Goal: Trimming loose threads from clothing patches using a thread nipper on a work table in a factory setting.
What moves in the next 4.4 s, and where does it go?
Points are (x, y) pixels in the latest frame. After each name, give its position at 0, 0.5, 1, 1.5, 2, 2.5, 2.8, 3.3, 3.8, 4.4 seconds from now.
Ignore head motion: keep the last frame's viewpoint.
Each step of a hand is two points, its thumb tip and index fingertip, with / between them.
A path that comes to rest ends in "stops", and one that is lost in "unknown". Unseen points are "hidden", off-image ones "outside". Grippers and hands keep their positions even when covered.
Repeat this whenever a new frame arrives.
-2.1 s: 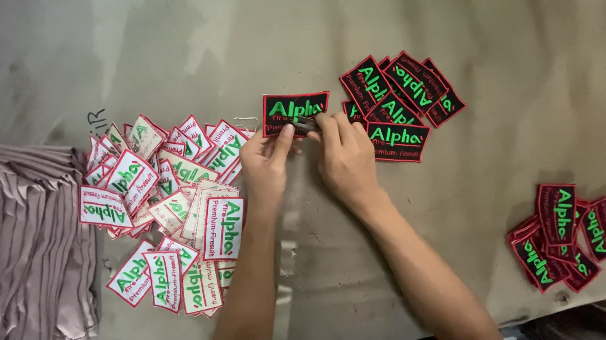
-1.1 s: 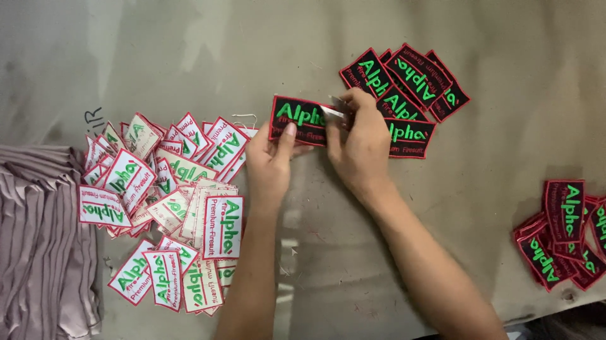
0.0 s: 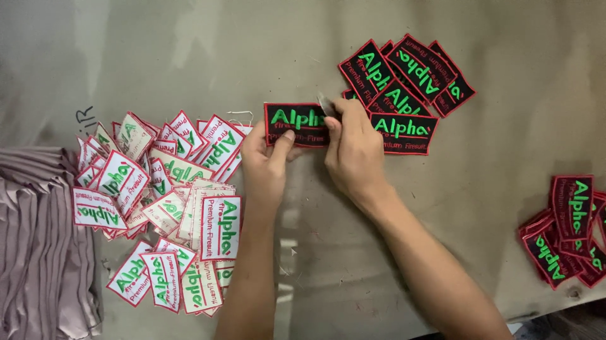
black Alpha patch with red border: (301, 126) (293, 123) (292, 125) (293, 126) (299, 123) (299, 113) (299, 113) (300, 120) (302, 123) (304, 117)
metal thread nipper: (329, 108) (311, 118) (309, 119) (311, 121) (318, 117) (311, 121) (309, 120) (308, 124) (310, 130) (304, 142)
left hand: (291, 131)/(292, 121) (279, 123)/(286, 124) (279, 125)/(287, 116) (282, 124)/(292, 123) (283, 121)/(287, 114) (285, 124)/(288, 117) (285, 123)/(288, 117) (288, 124)/(293, 120) (281, 123)/(291, 127) (274, 117)/(286, 119)
right hand: (328, 119)/(330, 105) (307, 128)/(319, 118) (309, 130)/(314, 124) (309, 131)/(314, 121) (315, 125)/(322, 120) (307, 129)/(317, 117) (306, 131)/(317, 119) (299, 131)/(312, 118) (302, 137)/(315, 123) (295, 152)/(308, 133)

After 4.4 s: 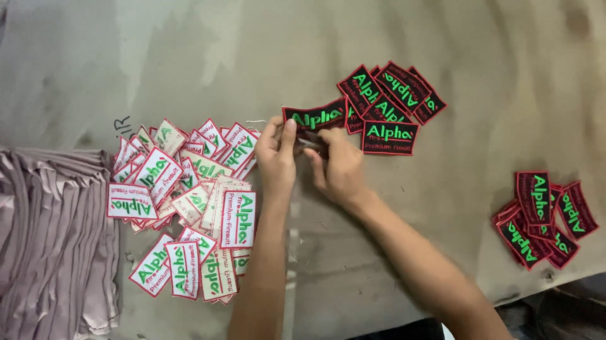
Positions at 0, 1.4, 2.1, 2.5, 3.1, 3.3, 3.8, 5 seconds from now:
black Alpha patch with red border: (314, 122) (313, 122) (320, 122) (319, 122) (329, 125) (318, 118) (311, 115) (308, 124)
metal thread nipper: (314, 142) (320, 129) (324, 126) (324, 127) (341, 142) (361, 128) (322, 125) (318, 127)
left hand: (290, 121)/(299, 124) (305, 127)/(308, 130) (302, 126)/(311, 122) (304, 125)/(313, 121) (313, 131)/(317, 140) (299, 127)/(304, 134) (296, 122)/(300, 127) (295, 123)/(301, 122)
right hand: (308, 150)/(317, 135) (315, 134)/(324, 131) (319, 131)/(329, 126) (321, 130)/(328, 131) (327, 122)/(328, 125) (347, 107)/(346, 117) (312, 132)/(325, 123) (313, 133)/(318, 123)

